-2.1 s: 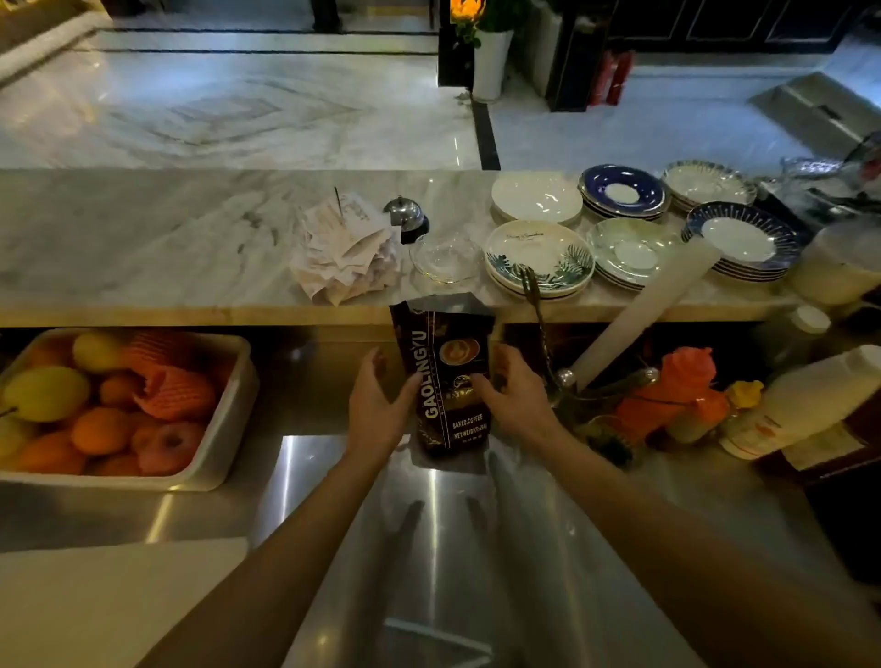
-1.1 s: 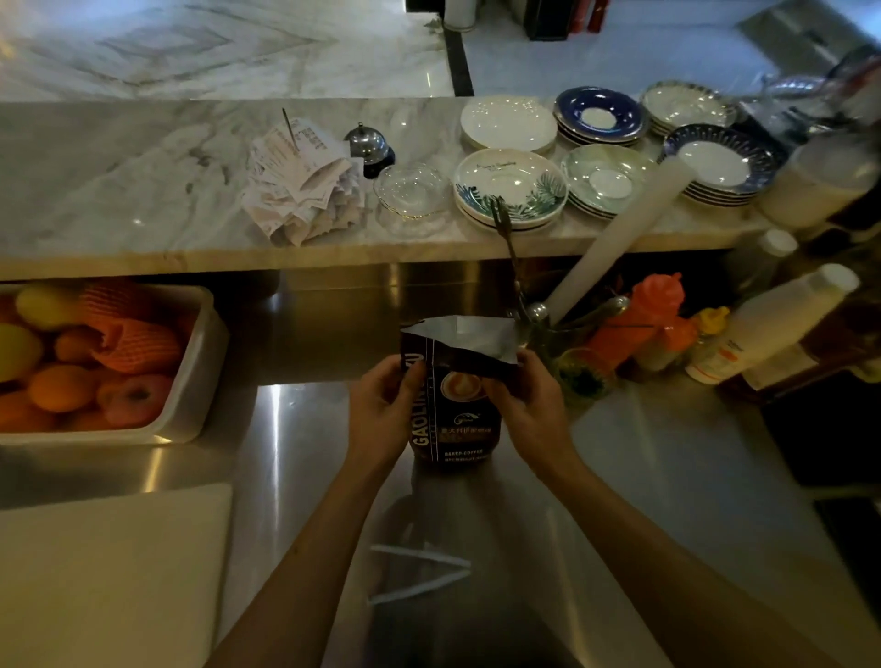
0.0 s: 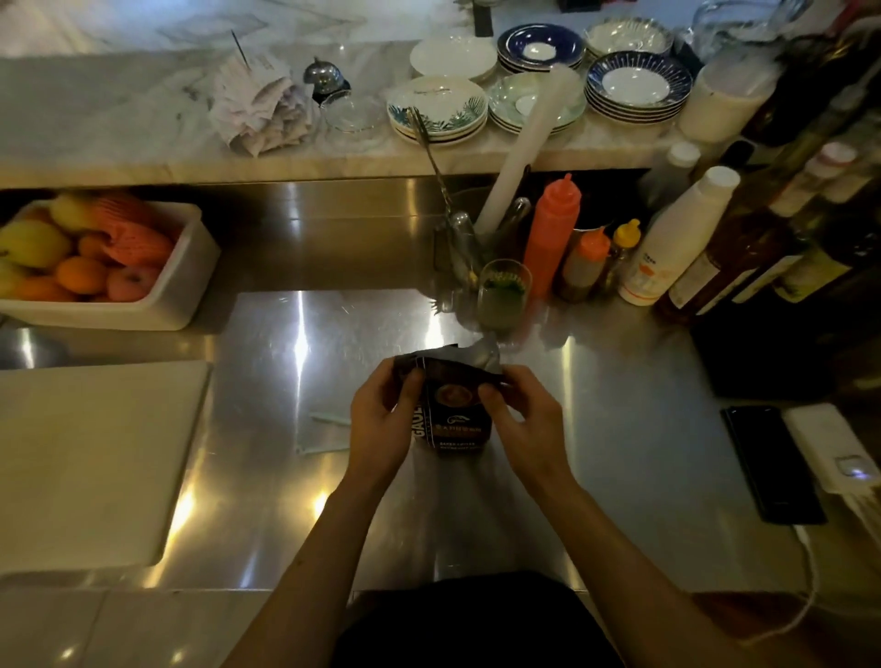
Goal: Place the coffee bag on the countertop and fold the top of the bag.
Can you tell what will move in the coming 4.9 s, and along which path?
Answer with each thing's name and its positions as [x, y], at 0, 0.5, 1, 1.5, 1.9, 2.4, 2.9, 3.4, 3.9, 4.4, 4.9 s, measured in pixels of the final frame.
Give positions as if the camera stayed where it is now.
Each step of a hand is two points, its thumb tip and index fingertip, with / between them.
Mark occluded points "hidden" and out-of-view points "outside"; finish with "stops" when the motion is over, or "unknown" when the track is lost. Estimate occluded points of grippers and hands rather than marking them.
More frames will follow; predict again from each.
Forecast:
black coffee bag: [453, 401] [450, 401] [457, 399] [461, 398] [457, 397] [451, 406] [452, 405] [449, 400] [449, 414] [449, 420] [447, 424]
left hand: [414, 371]/[424, 362] [448, 349]/[433, 351] [416, 326]/[430, 366] [431, 336]/[443, 352] [432, 338]/[446, 345] [433, 360]/[441, 344] [430, 361]/[439, 354] [419, 377]/[433, 351] [418, 370]/[430, 369] [436, 383]/[441, 364] [451, 385]/[451, 380]
right hand: [484, 383]/[485, 369] [472, 338]/[483, 343] [507, 327]/[494, 338] [511, 333]/[490, 349] [495, 332]/[481, 344] [487, 360]/[477, 349] [482, 364]/[489, 361] [487, 370]/[477, 350] [501, 380]/[484, 379] [470, 378]/[467, 373] [460, 379]/[460, 382]

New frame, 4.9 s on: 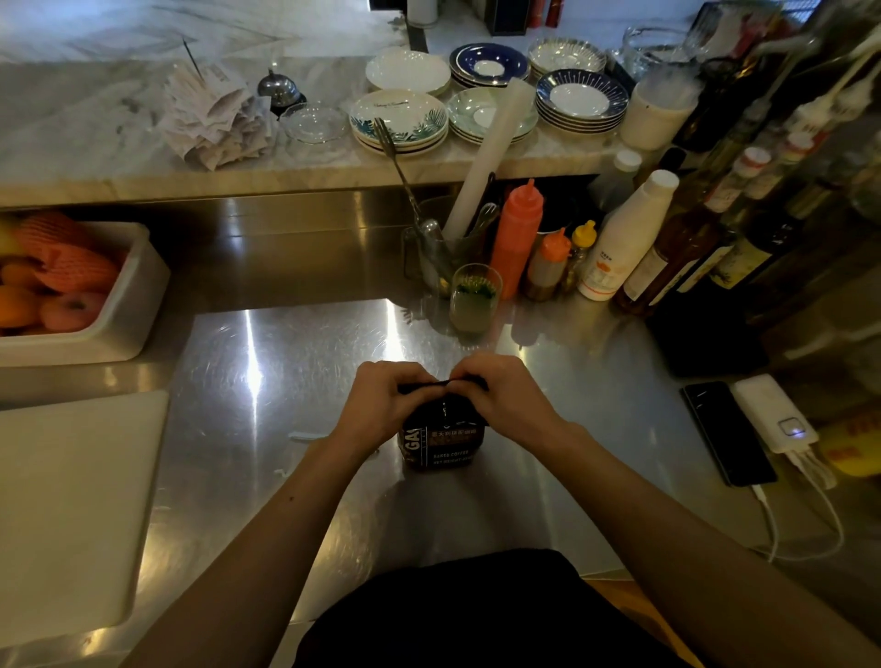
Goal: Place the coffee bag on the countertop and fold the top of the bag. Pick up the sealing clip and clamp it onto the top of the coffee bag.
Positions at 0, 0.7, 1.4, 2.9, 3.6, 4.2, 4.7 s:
black coffee bag: [442, 426] [441, 419] [441, 426] [248, 516] [286, 469] [395, 435] [391, 438]
light blue sealing clip: [308, 437] [308, 437] [308, 437] [327, 450] [388, 396] [433, 403] [378, 414]
left hand: [442, 387]/[442, 382] [425, 375]/[434, 366] [423, 401]/[426, 388] [215, 519]/[206, 507] [262, 457]/[260, 443] [377, 415]/[379, 396] [371, 421]/[362, 397]
right hand: [451, 380]/[451, 383] [466, 382]/[463, 373] [482, 388]/[472, 384] [361, 463]/[353, 436] [445, 394]/[442, 390] [487, 405]/[483, 396] [429, 400]/[425, 377]

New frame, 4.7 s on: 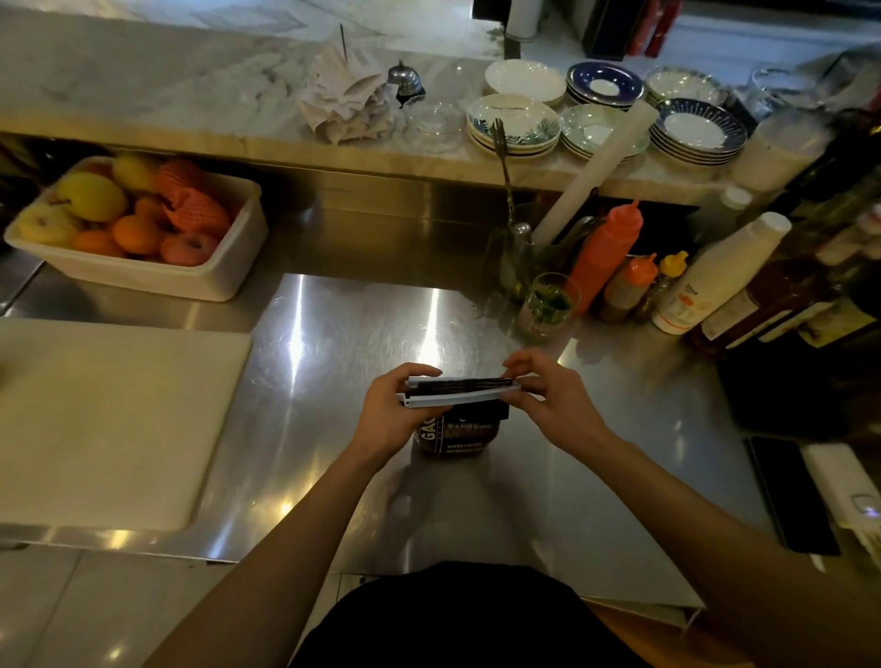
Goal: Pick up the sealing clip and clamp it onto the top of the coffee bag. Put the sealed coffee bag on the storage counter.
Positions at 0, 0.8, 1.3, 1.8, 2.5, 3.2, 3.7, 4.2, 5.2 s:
black coffee bag: [460, 420] [458, 416] [455, 416] [458, 416] [463, 417] [462, 419] [462, 412] [460, 412] outside
light blue sealing clip: [464, 391] [455, 383] [454, 382] [458, 381] [465, 385] [463, 386] [463, 373] [463, 373] outside
left hand: [444, 400]/[439, 376] [447, 400]/[436, 382] [421, 390]/[421, 379] [423, 386]/[419, 388] [432, 386]/[413, 391] [430, 389]/[418, 395] [449, 402]/[428, 348] [431, 377]/[434, 364] outside
right hand: [504, 391]/[505, 369] [493, 387]/[491, 376] [494, 389]/[491, 375] [494, 388]/[490, 374] [500, 392]/[493, 381] [497, 393]/[491, 381] [486, 402]/[503, 356] [499, 380]/[496, 368] outside

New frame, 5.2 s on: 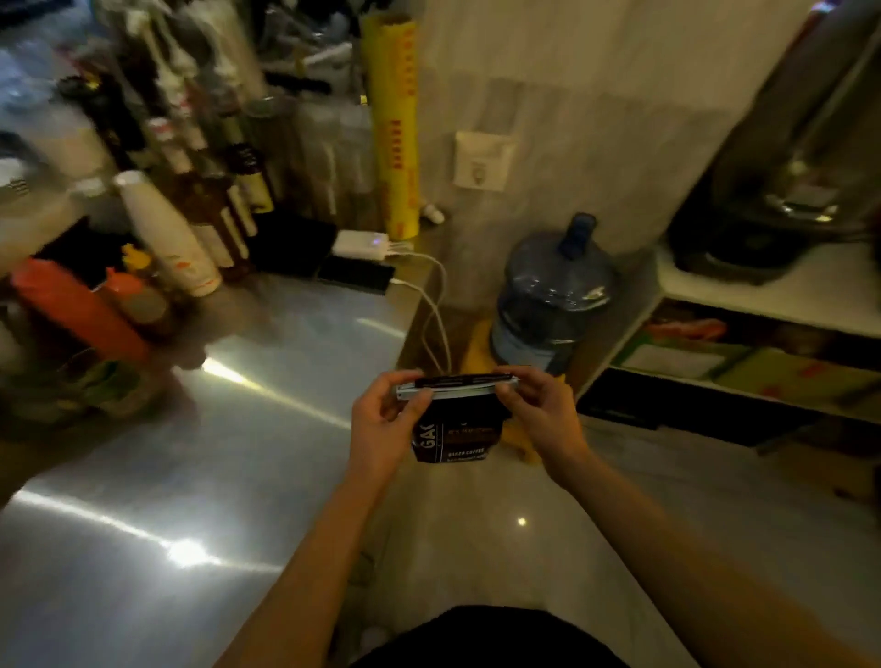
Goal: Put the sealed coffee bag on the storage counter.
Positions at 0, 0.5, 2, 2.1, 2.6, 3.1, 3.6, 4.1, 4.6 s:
black coffee bag: [457, 420] [827, 480] outside outside outside outside outside outside outside
light blue sealing clip: [456, 387] [838, 445] outside outside outside outside outside outside outside
left hand: [439, 394]/[434, 378] [796, 431]/[801, 415] outside outside outside outside outside outside outside
right hand: [511, 386]/[507, 371] outside outside outside outside outside outside outside outside

